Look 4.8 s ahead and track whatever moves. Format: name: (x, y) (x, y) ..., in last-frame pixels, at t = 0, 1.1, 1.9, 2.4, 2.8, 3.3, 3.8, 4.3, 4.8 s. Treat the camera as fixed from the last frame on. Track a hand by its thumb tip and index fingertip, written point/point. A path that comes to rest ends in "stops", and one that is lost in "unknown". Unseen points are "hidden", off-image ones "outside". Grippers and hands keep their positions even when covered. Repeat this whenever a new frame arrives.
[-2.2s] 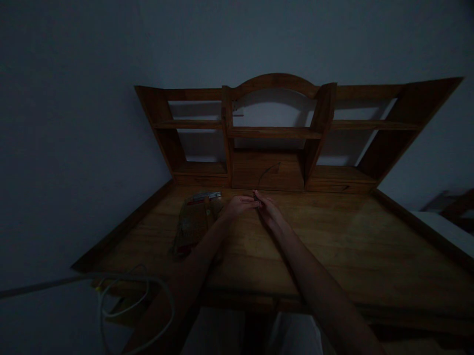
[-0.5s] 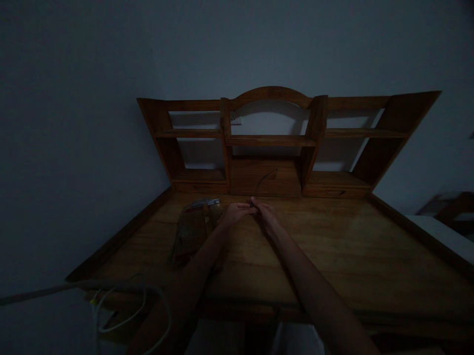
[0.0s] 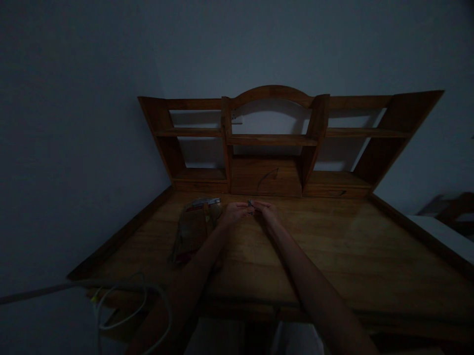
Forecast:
bunch of small metal nails: (251, 205) (250, 207) hidden hidden (255, 205) (256, 208) (255, 220) (258, 218) (250, 217)

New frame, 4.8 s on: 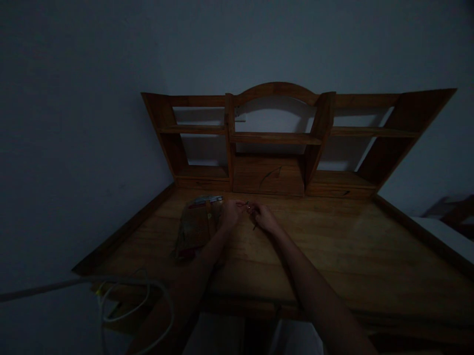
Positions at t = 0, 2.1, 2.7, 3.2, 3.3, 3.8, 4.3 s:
bunch of small metal nails: (253, 215) (248, 230) (246, 209) (239, 214) stops
left hand: (248, 206)/(247, 206) (238, 193)/(238, 196) (236, 192)/(237, 195) (237, 192)/(237, 195) (237, 192)/(237, 195) (239, 189)/(242, 190) (185, 235)/(186, 232)
right hand: (254, 212)/(248, 209) (250, 228)/(247, 227) (248, 211)/(244, 208) (242, 218)/(235, 216) (240, 217)/(234, 215) (245, 213)/(241, 210) (244, 214)/(240, 212)

